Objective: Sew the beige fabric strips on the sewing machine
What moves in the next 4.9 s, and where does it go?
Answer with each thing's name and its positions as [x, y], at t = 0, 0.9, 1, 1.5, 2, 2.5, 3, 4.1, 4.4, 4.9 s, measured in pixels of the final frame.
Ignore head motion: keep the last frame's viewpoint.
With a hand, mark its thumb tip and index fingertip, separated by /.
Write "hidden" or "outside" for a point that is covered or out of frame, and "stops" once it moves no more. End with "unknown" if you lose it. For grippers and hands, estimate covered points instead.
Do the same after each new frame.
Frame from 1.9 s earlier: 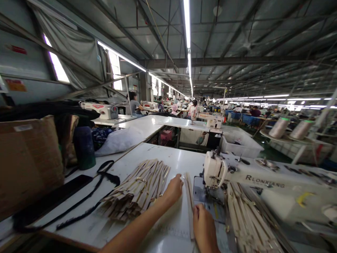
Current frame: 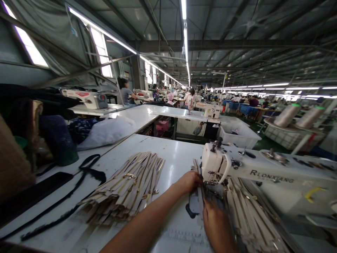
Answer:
beige zipper strip: [201, 194] [202, 192] [202, 192] [202, 192] [204, 193] [206, 197] [205, 197] [204, 187] stops
right hand: [209, 206]/[201, 198] [210, 204]/[204, 196] [210, 204]/[204, 197] [210, 204]/[204, 199] [211, 207]/[204, 201] [211, 214]/[208, 217] [210, 215]/[207, 218] [207, 207]/[204, 196] stops

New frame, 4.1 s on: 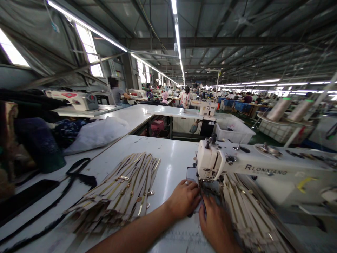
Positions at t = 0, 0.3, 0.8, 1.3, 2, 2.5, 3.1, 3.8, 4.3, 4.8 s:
beige zipper strip: [200, 186] [200, 185] [201, 186] [200, 186] [191, 201] [190, 203] [202, 224] [202, 230] stops
left hand: [201, 198]/[202, 194] [200, 198]/[201, 185] [199, 199]/[199, 181] [199, 198]/[199, 180] [196, 214]/[195, 216] [197, 198]/[194, 196] [196, 201]/[199, 197] [201, 203]/[202, 202] stops
right hand: [204, 205]/[201, 194] [205, 205]/[202, 194] [205, 205]/[202, 196] [205, 206]/[202, 197] [208, 204]/[204, 196] [208, 207]/[203, 197] [204, 203]/[201, 202] [206, 205]/[202, 203] stops

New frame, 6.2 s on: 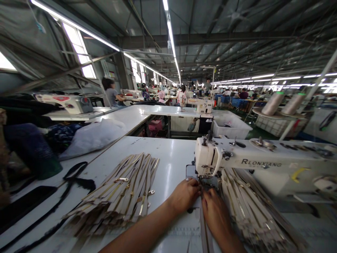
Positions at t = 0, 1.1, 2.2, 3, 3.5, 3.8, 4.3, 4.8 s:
beige zipper strip: [203, 222] [204, 224] [201, 220] [198, 221] [168, 178] [138, 187] hidden hidden
left hand: [201, 193]/[202, 193] [201, 194]/[206, 193] [200, 194]/[201, 195] [198, 194]/[199, 195] [167, 178]/[175, 172] [136, 171]/[141, 171] [189, 181]/[188, 185] [204, 200]/[199, 208]
right hand: [208, 197]/[202, 192] [212, 214]/[203, 206] [205, 194]/[200, 190] [204, 195]/[198, 190] [201, 197]/[195, 190] [201, 196]/[196, 191] [203, 198]/[195, 193] [271, 208]/[271, 213]

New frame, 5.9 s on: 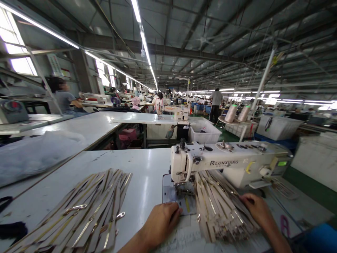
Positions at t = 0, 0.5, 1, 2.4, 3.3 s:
beige zipper strip: [234, 192] [212, 195] [173, 201] [170, 203] [165, 202]
left hand: [181, 209]/[176, 219] [188, 241]/[186, 247] [174, 208]/[173, 215] [172, 191]/[174, 190] [156, 182]/[155, 179]

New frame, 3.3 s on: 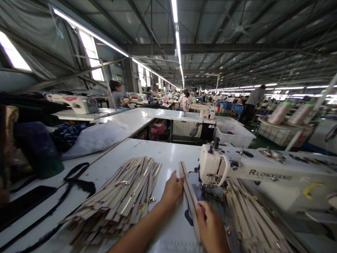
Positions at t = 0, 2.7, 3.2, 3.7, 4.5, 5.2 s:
beige zipper strip: [191, 199] [202, 196] [202, 197] [202, 198] [206, 202] [206, 202]
right hand: [198, 207]/[194, 207] [210, 208]/[203, 202] [210, 209]/[204, 206] [210, 208]/[203, 206] [211, 218]/[209, 221] [212, 223]/[208, 225]

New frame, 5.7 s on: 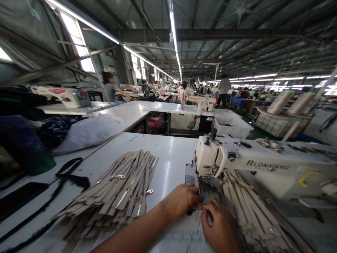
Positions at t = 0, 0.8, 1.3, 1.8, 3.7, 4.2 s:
beige zipper strip: [201, 193] [200, 185] [200, 183] [198, 182] [206, 210] [205, 224]
left hand: [203, 206]/[201, 206] [201, 197]/[201, 195] [199, 197]/[200, 181] [199, 197]/[200, 178] [208, 191]/[198, 193] [199, 197]/[203, 199]
right hand: [208, 210]/[203, 212] [206, 203]/[201, 194] [206, 203]/[201, 192] [207, 203]/[200, 193] [215, 200]/[203, 193] [208, 199]/[201, 197]

